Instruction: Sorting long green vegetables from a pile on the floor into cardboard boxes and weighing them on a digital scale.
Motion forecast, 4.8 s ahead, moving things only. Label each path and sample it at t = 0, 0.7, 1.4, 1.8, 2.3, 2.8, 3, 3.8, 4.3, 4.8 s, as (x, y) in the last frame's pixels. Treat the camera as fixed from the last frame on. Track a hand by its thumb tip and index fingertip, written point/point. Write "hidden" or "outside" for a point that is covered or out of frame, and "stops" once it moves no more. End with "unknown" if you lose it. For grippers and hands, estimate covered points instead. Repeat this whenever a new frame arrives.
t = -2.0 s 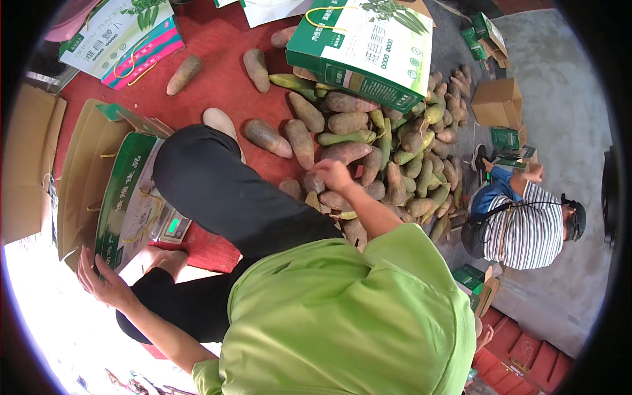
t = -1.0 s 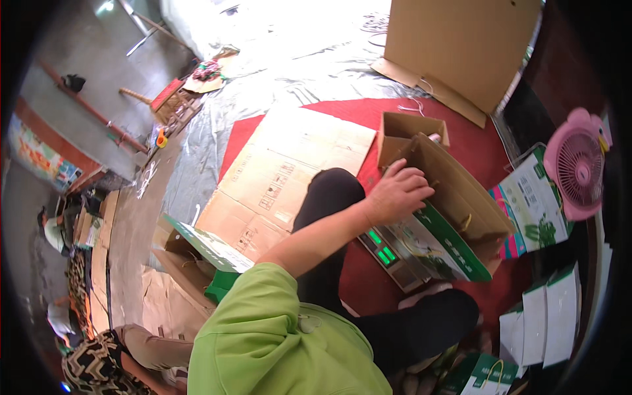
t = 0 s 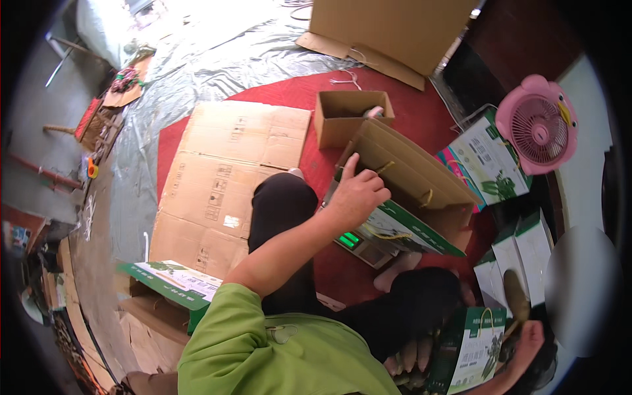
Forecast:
slender green radish: (515, 294) (401, 173) hidden hidden hidden hidden hidden hidden hidden (370, 208)
green radish with a long thin root: (396, 383) (396, 383) (396, 383) (396, 383) (396, 383) (396, 383) (396, 383) (392, 383) (389, 383) (513, 301)
left hand: (375, 198)/(381, 197) (387, 201)/(386, 203) (382, 200)/(388, 195) (384, 198)/(391, 183) (368, 177)/(380, 169) (377, 174)/(383, 165) (371, 171)/(379, 162) (364, 191)/(378, 180) (371, 200)/(385, 191) (368, 209)/(378, 207)
right hand: (528, 324)/(524, 332) (396, 189)/(399, 189) (500, 220)/(499, 207) (472, 292)/(472, 285) (394, 314)/(394, 312) (391, 337)/(391, 334) (391, 345)/(390, 343) (387, 378)/(386, 381) (374, 384)/(378, 389) (498, 313)/(512, 305)

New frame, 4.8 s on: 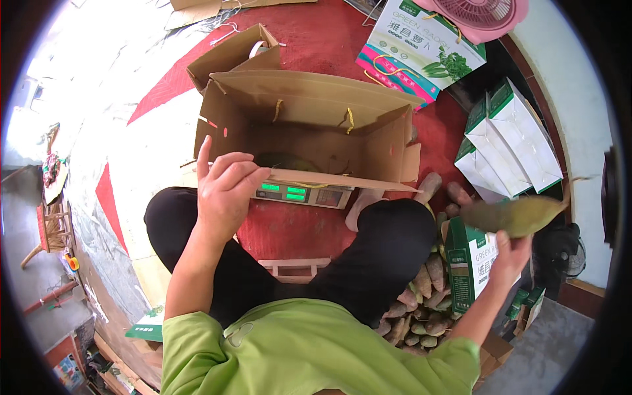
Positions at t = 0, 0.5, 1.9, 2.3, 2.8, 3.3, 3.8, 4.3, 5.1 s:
open green and white cardboard box with yellow handles: (306, 130) (306, 136) (310, 126) (310, 126) (316, 130) (307, 125) (303, 119) (305, 114) (309, 123)
green radish with a long thin root: (513, 214) (301, 133) hidden hidden hidden hidden hidden hidden hidden
left hand: (254, 179)/(264, 171) (263, 187)/(267, 177) outside (370, 358)/(381, 363) (264, 166)/(275, 155) (238, 155)/(245, 143) (234, 141)/(240, 128) (235, 142)/(239, 130) (257, 168)/(269, 146)
right hand: (499, 230)/(514, 212) (328, 156)/(324, 130) (427, 229)/(428, 222) (366, 256)/(368, 250) (358, 260)/(360, 255) (393, 268)/(393, 265) (374, 289)/(374, 286) (362, 329)/(363, 327) (370, 323)/(370, 325)

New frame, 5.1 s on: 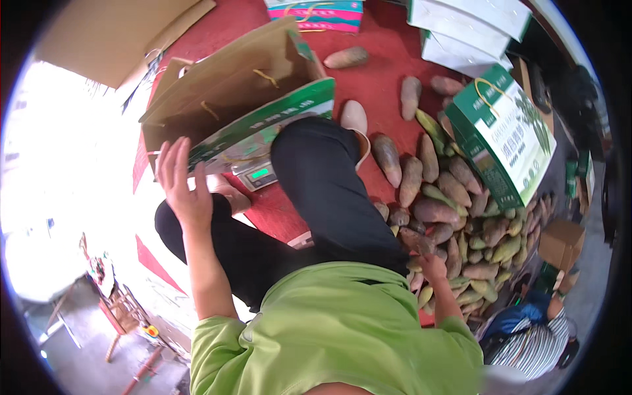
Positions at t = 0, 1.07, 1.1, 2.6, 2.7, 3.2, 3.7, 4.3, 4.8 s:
open green and white cardboard box with yellow handles: (237, 104) (238, 114) (238, 114) (244, 110) (244, 110) (244, 110) (244, 110) (244, 117) (236, 119)
plump green radish: (419, 244) (257, 106) (260, 107) hidden hidden (280, 104) stops
long yellow-green radish: (431, 128) (431, 128) (431, 128) (431, 128) (431, 128) (422, 120) (415, 130) (435, 112) (314, 11)
left hand: (196, 165)/(189, 144) (210, 179)/(215, 164) (211, 179)/(215, 164) (198, 355)/(141, 339) outside (282, 357)/(227, 338) (253, 174)/(229, 153) (244, 180)/(237, 157) (247, 177)/(236, 152)
right hand: (422, 257)/(424, 259) (213, 78)/(240, 79) (218, 83)/(242, 83) (394, 197)/(394, 197) (396, 189)/(396, 189) (420, 128)/(422, 121) (417, 130)/(416, 123) (439, 110)/(441, 91) outside

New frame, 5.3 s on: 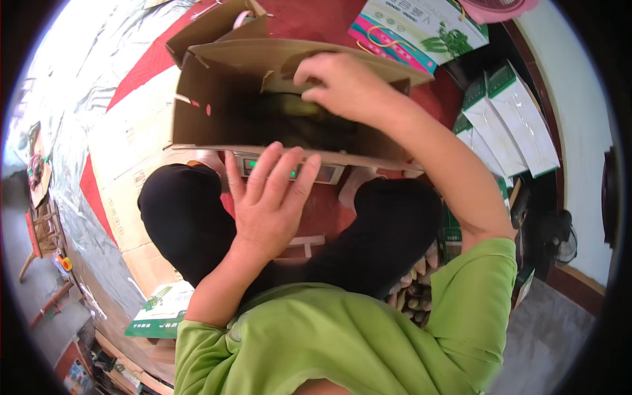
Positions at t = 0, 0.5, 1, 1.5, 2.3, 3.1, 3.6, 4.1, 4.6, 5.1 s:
long pale green radish: hidden hidden (437, 227) (431, 228) (437, 244) (459, 217) (343, 120) (316, 114) stops
left hand: (295, 187)/(309, 160) (285, 175)/(298, 145) (272, 173)/(278, 149) (255, 178)/(252, 155) (243, 165)/(245, 138) (262, 179)/(266, 154) (263, 181)/(268, 154) (266, 166)/(275, 142) (257, 166)/(266, 140) (251, 160)/(257, 137)
right hand: (309, 92)/(303, 78) (468, 190)/(468, 183) (379, 242)/(376, 240) (434, 230)/(431, 222) (446, 248)/(438, 242) (468, 256)/(457, 241) (372, 133)/(388, 124) (312, 98)/(324, 84) (449, 196)/(445, 195) (356, 241)/(354, 239)

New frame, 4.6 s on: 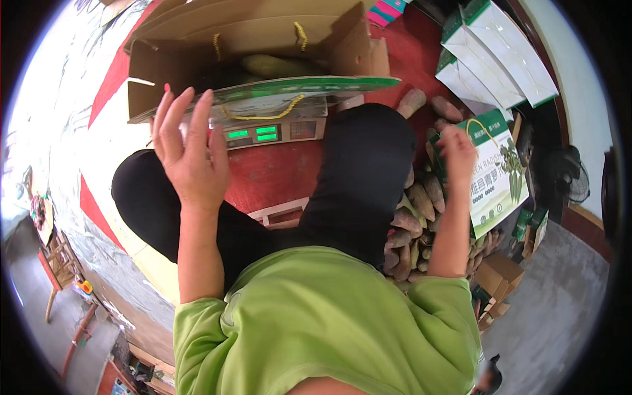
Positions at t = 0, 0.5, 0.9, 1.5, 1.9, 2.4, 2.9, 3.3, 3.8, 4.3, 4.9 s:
open green and white cardboard box with yellow handles: (257, 67) (257, 67) (257, 67) (257, 67) (257, 67) (253, 60) (251, 54) (259, 59) stops
thick tapered green radish: hidden hidden (420, 243) (411, 247) (413, 237) (509, 112) (225, 47) (214, 80) stops
left hand: (213, 126)/(211, 95) (205, 121)/(202, 95) (203, 118)/(199, 95) (201, 123)/(197, 100) (206, 123)/(200, 91) (211, 136)/(210, 109) (208, 132)/(210, 100) (203, 133)/(200, 102) (192, 129)/(186, 102) (126, 128)/(107, 103) (112, 106)/(101, 90)
right hand: (443, 129)/(439, 130) (355, 194)/(353, 193) (362, 195)/(360, 194) (419, 237)/(432, 240) (410, 230)/(428, 224) (525, 167)/(558, 145) (248, 54)/(239, 24) (414, 18)/(411, 4) (409, 152)/(408, 145) (378, 208)/(378, 204) (402, 240)/(406, 234)

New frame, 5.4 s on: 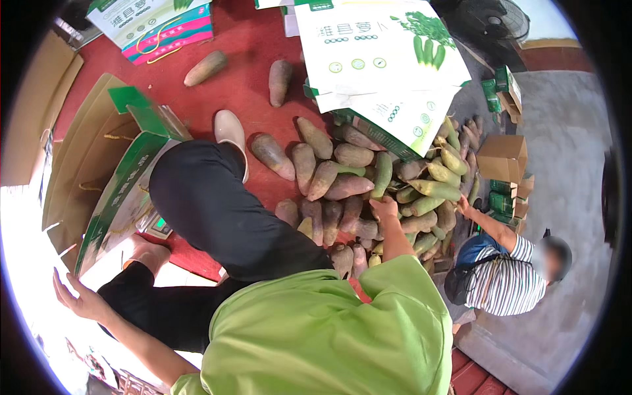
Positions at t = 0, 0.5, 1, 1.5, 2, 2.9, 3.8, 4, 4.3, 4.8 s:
open green and white cardboard box with yellow handles: (114, 173) (114, 173) (109, 175) (103, 183) stops
curved green radish: (382, 175) (386, 203) (200, 91) (89, 192) (101, 196) hidden hidden hidden hidden hidden
pointed light green radish: (436, 190) (436, 190) (436, 190) (436, 190) (436, 190) (436, 190) (441, 191) (435, 186) (438, 187) (434, 150)
left hand: (66, 275)/(54, 269) (71, 262)/(57, 258) (82, 267)/(84, 266) (85, 267)/(85, 268) (73, 270)/(73, 264) (66, 269)/(66, 258) (64, 265)/(63, 257) (67, 273)/(65, 266) (75, 265)/(73, 259) (81, 261)/(80, 259)
right hand: (371, 199)/(376, 199) (390, 225)/(389, 228) (269, 146)/(266, 120) (123, 179)/(122, 162) (222, 107)/(216, 98) (307, 208)/(306, 206) (421, 172)/(414, 179) (422, 171)/(410, 175) (430, 173)/(417, 176) (417, 152)/(417, 150)

